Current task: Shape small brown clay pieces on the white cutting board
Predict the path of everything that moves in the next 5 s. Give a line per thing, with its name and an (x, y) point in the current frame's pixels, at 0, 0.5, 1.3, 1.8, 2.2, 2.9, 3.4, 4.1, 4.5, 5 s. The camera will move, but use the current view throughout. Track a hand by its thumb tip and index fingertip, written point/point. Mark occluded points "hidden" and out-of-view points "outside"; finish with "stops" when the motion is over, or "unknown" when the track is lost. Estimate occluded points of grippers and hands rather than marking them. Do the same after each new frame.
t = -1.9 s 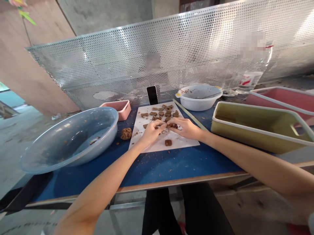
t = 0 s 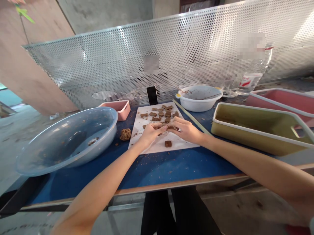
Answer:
right hand: (169, 130)/(166, 129) (168, 127)/(167, 126) (169, 123)/(170, 125) (168, 125)/(169, 128) (167, 127)/(171, 130) (167, 132)/(174, 130) (169, 133)/(167, 129) stops

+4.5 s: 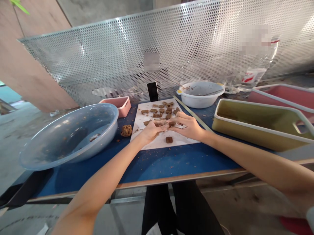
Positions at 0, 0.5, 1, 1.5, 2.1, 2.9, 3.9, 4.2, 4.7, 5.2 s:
right hand: (169, 129)/(166, 123) (169, 128)/(167, 122) (171, 124)/(166, 122) (170, 124)/(167, 123) (170, 124)/(169, 123) (171, 123)/(168, 122) stops

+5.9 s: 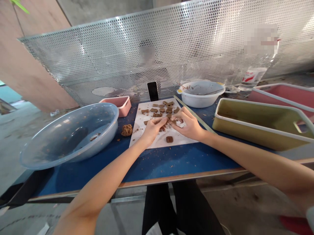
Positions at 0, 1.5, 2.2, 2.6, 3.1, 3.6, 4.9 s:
right hand: (172, 123)/(173, 121) (170, 125)/(168, 127) (178, 116)/(172, 122) (176, 119)/(176, 99) (170, 123)/(169, 121) (170, 122)/(171, 122) unknown

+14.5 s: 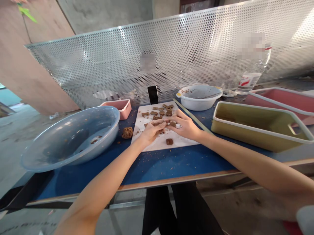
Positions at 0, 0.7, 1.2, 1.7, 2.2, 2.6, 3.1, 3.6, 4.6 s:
small brown clay piece: (165, 121) (165, 121) (156, 122) (155, 123) (155, 123) (166, 121) stops
left hand: (167, 124)/(167, 123) (165, 121)/(166, 123) (153, 117)/(156, 116) (153, 119)/(155, 117) (155, 119)/(156, 118) (167, 123)/(168, 125) (167, 123)/(167, 127) (166, 119)/(167, 123) (167, 122)/(167, 123)

